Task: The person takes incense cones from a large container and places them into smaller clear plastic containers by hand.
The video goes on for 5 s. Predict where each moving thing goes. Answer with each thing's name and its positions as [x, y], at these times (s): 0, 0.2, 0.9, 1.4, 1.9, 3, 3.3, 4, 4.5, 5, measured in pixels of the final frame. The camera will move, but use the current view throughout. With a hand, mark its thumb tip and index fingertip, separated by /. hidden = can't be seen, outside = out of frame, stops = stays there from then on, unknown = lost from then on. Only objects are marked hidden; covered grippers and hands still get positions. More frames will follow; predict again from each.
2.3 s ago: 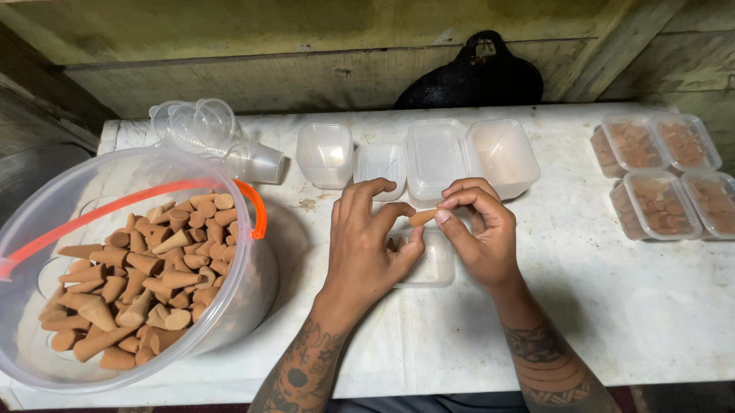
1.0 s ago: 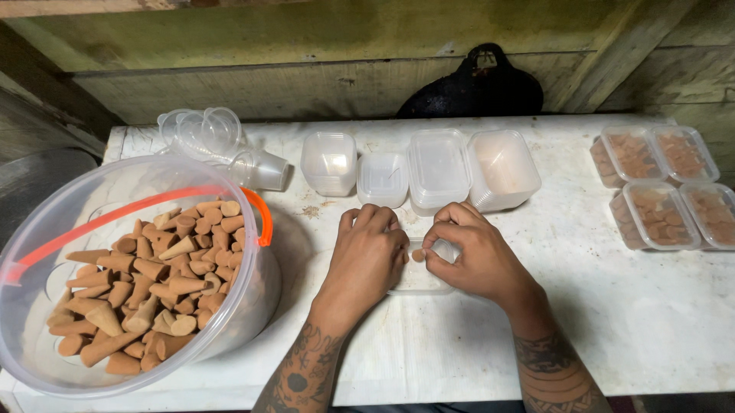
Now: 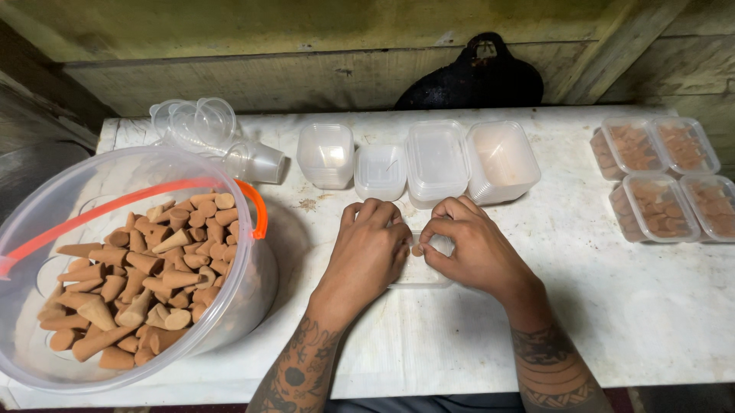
left hand: [403, 249]/[402, 248] [401, 249]/[402, 248] [401, 247]/[401, 248] [400, 248]/[398, 248] [403, 247]/[400, 247] [401, 210]/[399, 207] [409, 225]/[407, 222] [159, 309]/[133, 296] [96, 253]/[92, 237] [52, 245]/[86, 233]
right hand: [426, 252]/[429, 247] [426, 251]/[428, 247] [425, 249]/[428, 246] [423, 248]/[427, 246] [425, 248]/[426, 244] [428, 211]/[428, 210] [431, 193]/[432, 191] [192, 220]/[194, 223] [140, 238]/[149, 231] [157, 245]/[168, 239]

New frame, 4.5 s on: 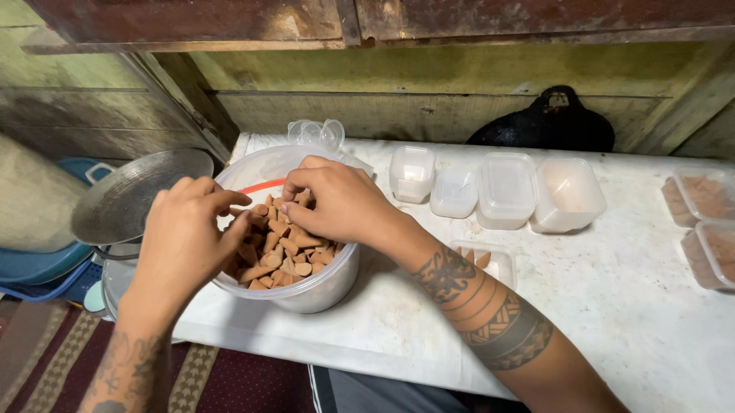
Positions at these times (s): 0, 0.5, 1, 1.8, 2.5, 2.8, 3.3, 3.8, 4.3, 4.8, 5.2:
light tan incense cone: hidden hidden hidden hidden [301, 201] [405, 160] [489, 183] [482, 200] [488, 222] stops
left hand: [250, 215]/[247, 205] [213, 210]/[232, 206] [239, 224]/[245, 219] [232, 256]/[256, 256] [282, 202]/[289, 186] [391, 169]/[389, 154] [484, 194]/[473, 173] [476, 210]/[478, 192] [478, 230]/[474, 203] [478, 231]/[479, 212] [480, 231]/[478, 215]
right hand: [286, 206]/[289, 204] [292, 215]/[297, 213] [291, 214]/[296, 213] [289, 215]/[296, 212] [342, 168]/[333, 156] [461, 154]/[446, 148] [509, 187]/[506, 189] [497, 198]/[500, 194] [506, 220]/[506, 219] [510, 220]/[509, 220] [517, 215]/[513, 210]

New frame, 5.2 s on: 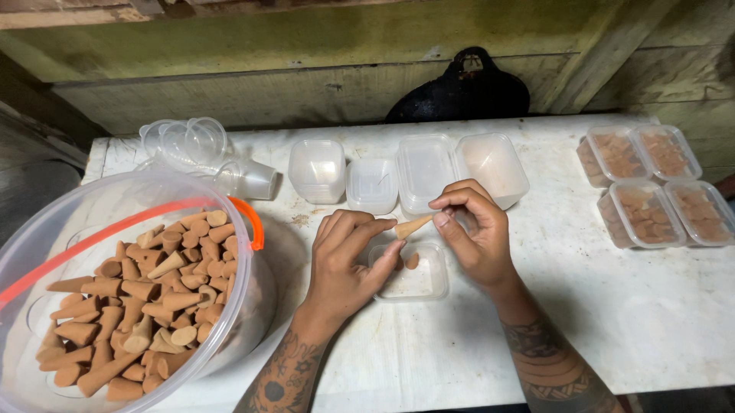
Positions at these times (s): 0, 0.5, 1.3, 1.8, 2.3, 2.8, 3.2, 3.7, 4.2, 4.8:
left hand: [399, 241]/[393, 224] [403, 244]/[395, 220] [407, 312]/[394, 246] [403, 258]/[392, 221] [402, 246]/[393, 228] stops
right hand: [437, 213]/[432, 206] [432, 215]/[428, 215] [437, 212]/[435, 214] [434, 213]/[432, 216] [430, 216]/[428, 218] [429, 217]/[426, 218] [430, 216]/[428, 218] [431, 215]/[433, 221] stops

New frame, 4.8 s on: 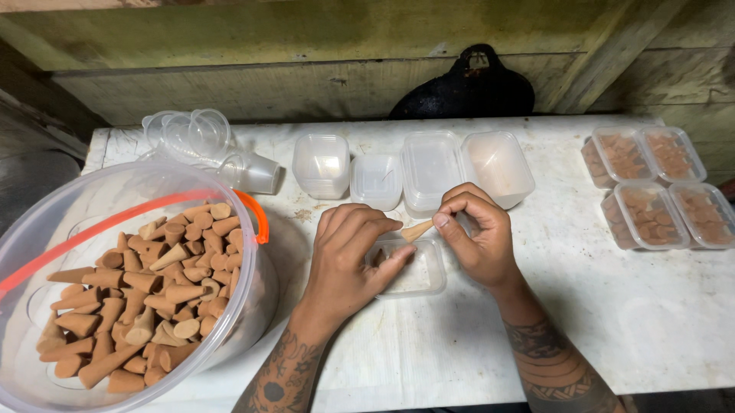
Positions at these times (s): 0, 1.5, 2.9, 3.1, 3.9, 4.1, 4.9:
light tan incense cone: [416, 231] [411, 229] [412, 239] [412, 239] [413, 245] [412, 243] [409, 233]
left hand: [411, 245]/[400, 226] [410, 249]/[400, 220] [412, 258]/[410, 240] [412, 260]/[412, 241] [407, 253]/[405, 231] [408, 254]/[403, 233] [405, 247]/[400, 230]
right hand: [436, 213]/[438, 223] [430, 220]/[432, 223] [449, 218]/[439, 226] [449, 218]/[438, 227] [445, 218]/[437, 227] [443, 219]/[434, 226] [426, 229]/[424, 219]

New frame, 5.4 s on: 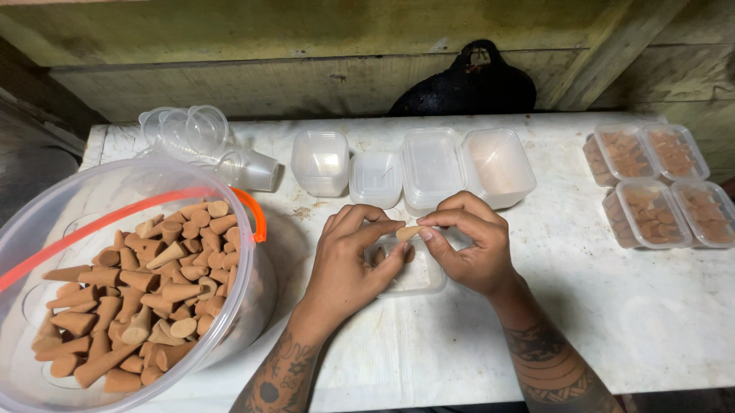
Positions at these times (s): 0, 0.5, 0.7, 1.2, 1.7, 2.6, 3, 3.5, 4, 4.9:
light tan incense cone: [408, 233] [408, 235] [404, 238] [405, 238] [456, 214] [437, 222] [419, 233] [414, 230] [412, 231] [414, 237]
left hand: [405, 247]/[403, 228] [405, 244]/[403, 232] [406, 244]/[402, 235] [404, 243]/[400, 235] [417, 254]/[401, 207] [419, 258]/[400, 223] [416, 252]/[401, 225] [403, 240]/[398, 219] [393, 237]/[394, 222] [411, 248]/[402, 236]
right hand: [421, 226]/[419, 221] [419, 225]/[418, 223] [416, 232]/[415, 228] [417, 238]/[416, 227] [473, 200]/[464, 199] [457, 208]/[450, 205] [443, 221]/[431, 214] [440, 227]/[430, 216] [436, 230]/[427, 219] [439, 228]/[433, 228]

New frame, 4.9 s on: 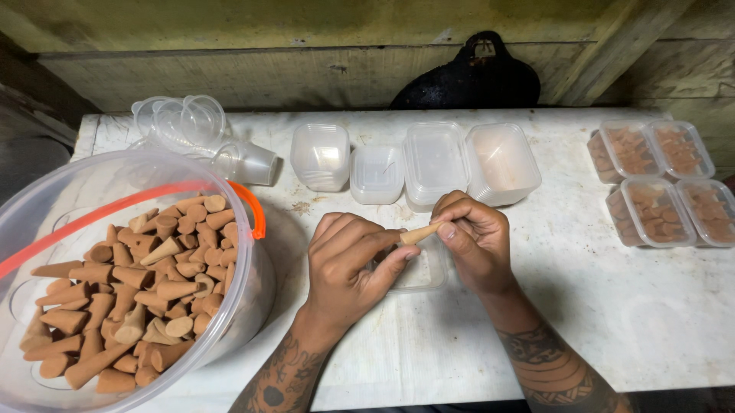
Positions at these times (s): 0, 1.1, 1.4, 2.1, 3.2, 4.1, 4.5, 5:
light tan incense cone: [418, 234] [420, 230] [423, 225] [421, 227] [401, 225] [426, 231] [427, 231] [433, 209]
left hand: [415, 245]/[406, 233] [421, 248]/[401, 215] [414, 239]/[407, 220] [413, 239]/[406, 221] [401, 234]/[394, 218] [387, 231]/[391, 214] stops
right hand: [442, 225]/[436, 225] [445, 219]/[439, 220] [449, 215]/[442, 216] [448, 216]/[441, 217] [412, 218]/[406, 208] [424, 216]/[420, 212] [421, 217]/[419, 212] [422, 220]/[424, 218]

